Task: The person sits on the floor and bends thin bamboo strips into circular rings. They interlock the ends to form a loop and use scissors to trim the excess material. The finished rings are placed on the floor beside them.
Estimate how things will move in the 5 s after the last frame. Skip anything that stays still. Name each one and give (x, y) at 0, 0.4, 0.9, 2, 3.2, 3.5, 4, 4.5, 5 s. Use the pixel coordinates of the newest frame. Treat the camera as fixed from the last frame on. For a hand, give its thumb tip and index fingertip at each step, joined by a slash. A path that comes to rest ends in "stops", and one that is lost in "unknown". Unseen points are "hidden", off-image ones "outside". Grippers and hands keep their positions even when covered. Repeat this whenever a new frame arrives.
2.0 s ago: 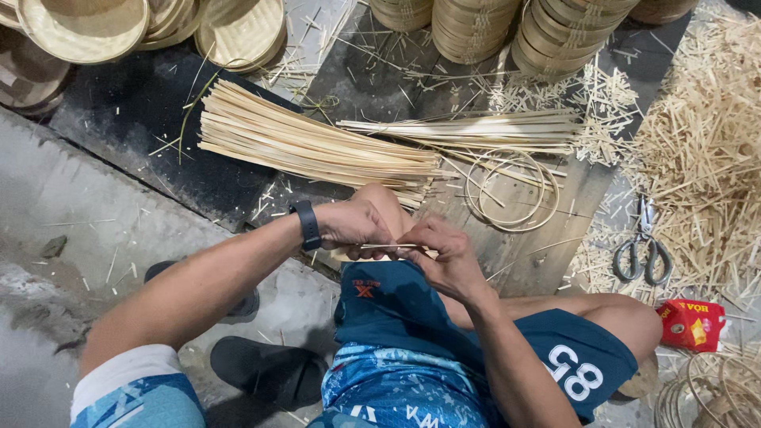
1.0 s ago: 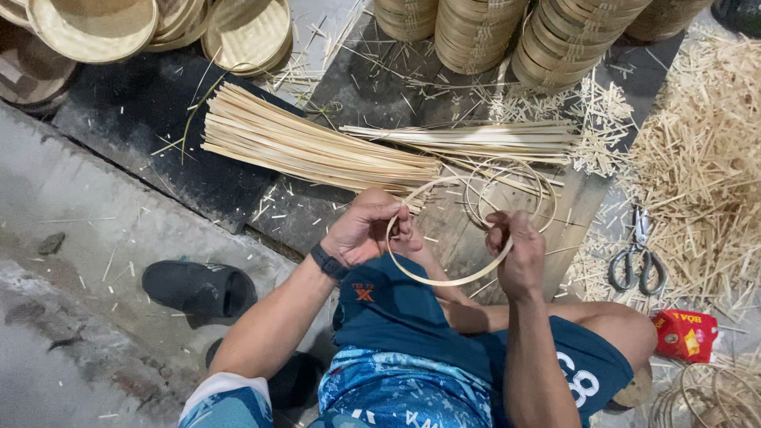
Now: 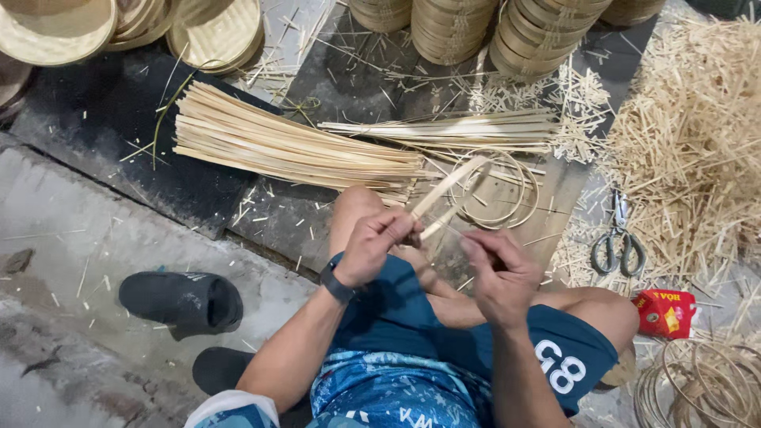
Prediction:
bamboo strip ring (first): (449, 204) (445, 200) (470, 232) (454, 204) (443, 222) (478, 228) (491, 260) (468, 230) (467, 238)
left hand: (408, 221)/(420, 232) (418, 231)/(429, 232) (428, 252)/(433, 264) (414, 229)/(421, 236) (445, 259)/(444, 259) (442, 243)/(446, 254) (446, 283)/(457, 281) (433, 250)/(439, 255) (440, 262)/(449, 253)
right hand: (470, 243)/(472, 236) (455, 247)/(460, 244) (439, 246)/(440, 240) (472, 276)/(475, 256) (459, 255)/(464, 244) (474, 288)/(471, 288) (441, 248)/(447, 246) (451, 279)/(445, 270) (453, 245)/(448, 241)

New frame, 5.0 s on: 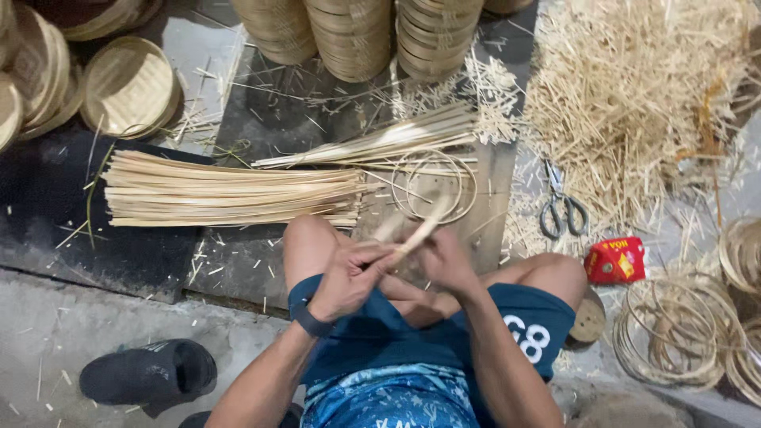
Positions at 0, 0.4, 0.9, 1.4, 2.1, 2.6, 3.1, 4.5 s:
bamboo strip ring (first): (416, 232) (423, 221) (459, 265) (426, 308) (357, 268) (376, 290) (424, 317) (384, 323)
left hand: (395, 260)/(403, 250) (395, 249)/(398, 230) (399, 253)/(401, 235) (397, 253)/(400, 243) (402, 253)/(411, 246) (387, 246)/(399, 249) (389, 247)/(401, 253) (404, 251)/(412, 268)
right hand: (405, 242)/(400, 239) (409, 259)/(406, 254) (396, 230)/(391, 226) (403, 234)/(405, 228) (413, 253)/(408, 247) (410, 248)/(411, 247) (415, 252)/(415, 251) (416, 270)/(414, 267)

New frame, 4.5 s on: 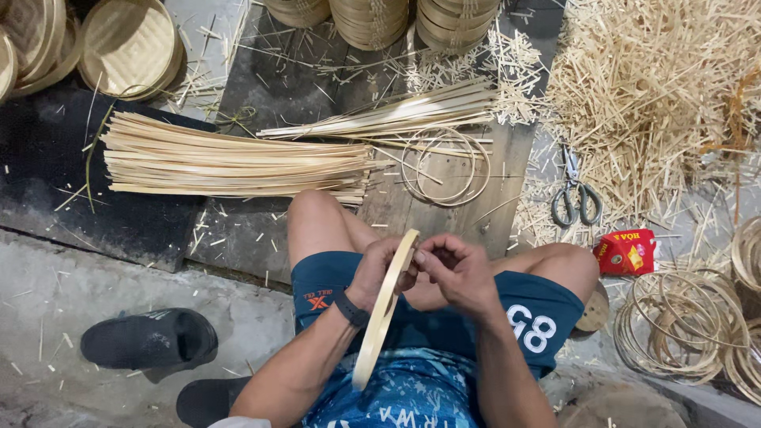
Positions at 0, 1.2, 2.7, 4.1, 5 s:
bamboo strip ring (first): (385, 309) (407, 252) (399, 203) (439, 219) (458, 187)
dark-handled metal scissors: (574, 188) (574, 188) (574, 188) (592, 184) (577, 184)
left hand: (407, 236)/(415, 254) (380, 267)/(383, 255) (424, 272)/(434, 258) (410, 215)/(414, 215) (433, 190)/(434, 187)
right hand: (419, 256)/(417, 252) (390, 266)/(390, 279) (451, 257)/(448, 282) (581, 212)/(590, 208) (556, 207)/(581, 198)

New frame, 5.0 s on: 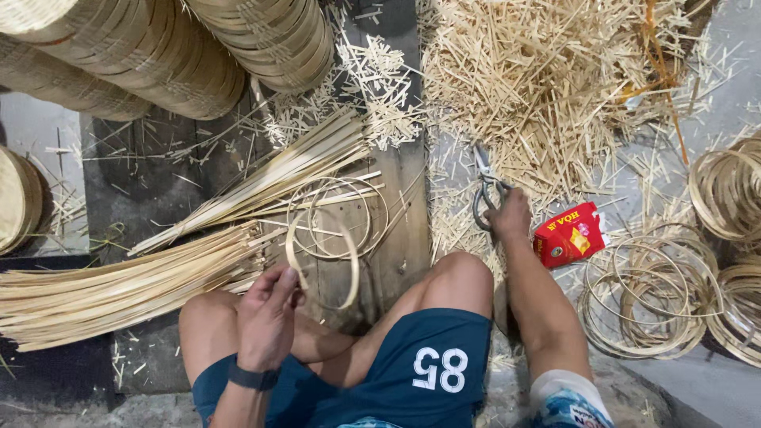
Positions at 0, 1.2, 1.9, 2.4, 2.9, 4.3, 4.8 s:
bamboo strip ring (first): (322, 256) (353, 259) (350, 342) (293, 422) outside (283, 406) (241, 223)
dark-handled metal scissors: (487, 184) (431, 281) (491, 222) (477, 225) stops
left hand: (290, 273)/(295, 265) (342, 267)/(345, 256) (326, 280)/(341, 278) (292, 285)/(312, 328) (294, 301)/(316, 344) (287, 329)/(278, 356) (242, 296)/(251, 292)
right hand: (484, 204)/(509, 185) (431, 309)/(448, 292) (451, 244)/(461, 223) (310, 352)/(276, 337) (303, 361)/(298, 353) (359, 313)/(376, 344) (373, 250)/(373, 253)

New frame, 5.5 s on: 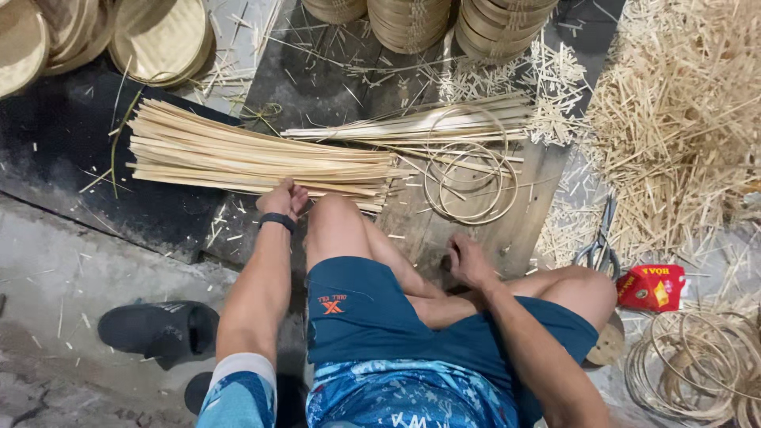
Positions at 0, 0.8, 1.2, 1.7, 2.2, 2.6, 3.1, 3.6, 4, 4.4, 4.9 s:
bamboo strip ring (second): hidden (289, 203) (375, 224) (407, 299) (361, 258) (362, 264) (365, 264) (367, 268) (398, 268) (407, 253) (408, 232)
left hand: (292, 179)/(293, 184) (305, 202)/(300, 203) (276, 205)/(286, 206) (246, 203)/(259, 196) (347, 235)/(350, 240) (372, 247)/(374, 247) (382, 249)/(376, 255) (381, 261)/(374, 272) (381, 236)/(389, 251) (371, 227)/(381, 237) (338, 208)/(344, 220)
right hand: (452, 248)/(453, 244) (403, 227)/(405, 217) (479, 225)/(466, 225) (590, 234)/(585, 227) (413, 247)/(395, 236) (397, 261)/(371, 252) (399, 265)/(385, 257) (395, 266)/(389, 255) (419, 234)/(434, 235) (459, 212)/(453, 225) (501, 216)/(470, 217)

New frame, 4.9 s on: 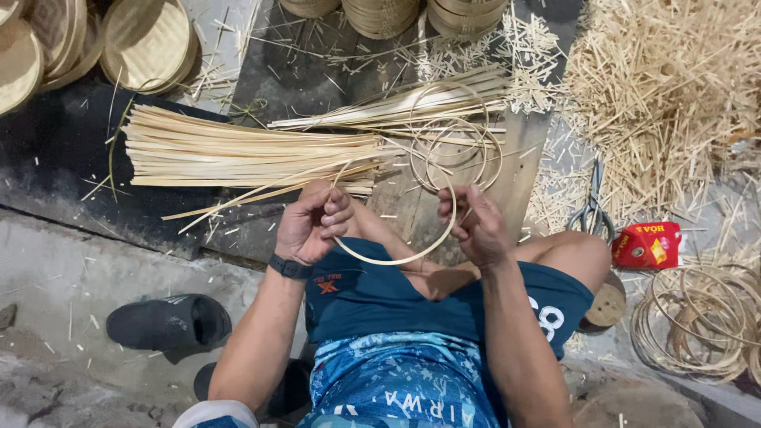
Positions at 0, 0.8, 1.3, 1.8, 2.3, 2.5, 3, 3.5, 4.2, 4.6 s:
bamboo strip ring (second): (392, 208) (404, 198) (404, 184) (415, 191) (419, 182) (433, 192) (405, 200) (479, 240) (415, 200) (492, 250)
left hand: (323, 189)/(329, 200) (331, 190)/(340, 197) (333, 180)/(345, 188) (377, 200)/(393, 207) (392, 218)/(403, 217) (399, 223)/(408, 227) (414, 233)/(418, 229) (438, 253)/(446, 261) (419, 237)/(428, 228) (444, 266)/(453, 272)
right hand: (482, 185)/(453, 190) (484, 194)/(452, 207) (484, 204)/(464, 193) (423, 220)/(422, 215) (425, 223)/(427, 222) (423, 225)/(426, 222) (447, 217)/(448, 203) (492, 217)/(469, 227) (417, 253)/(417, 243) (421, 218)/(423, 234)

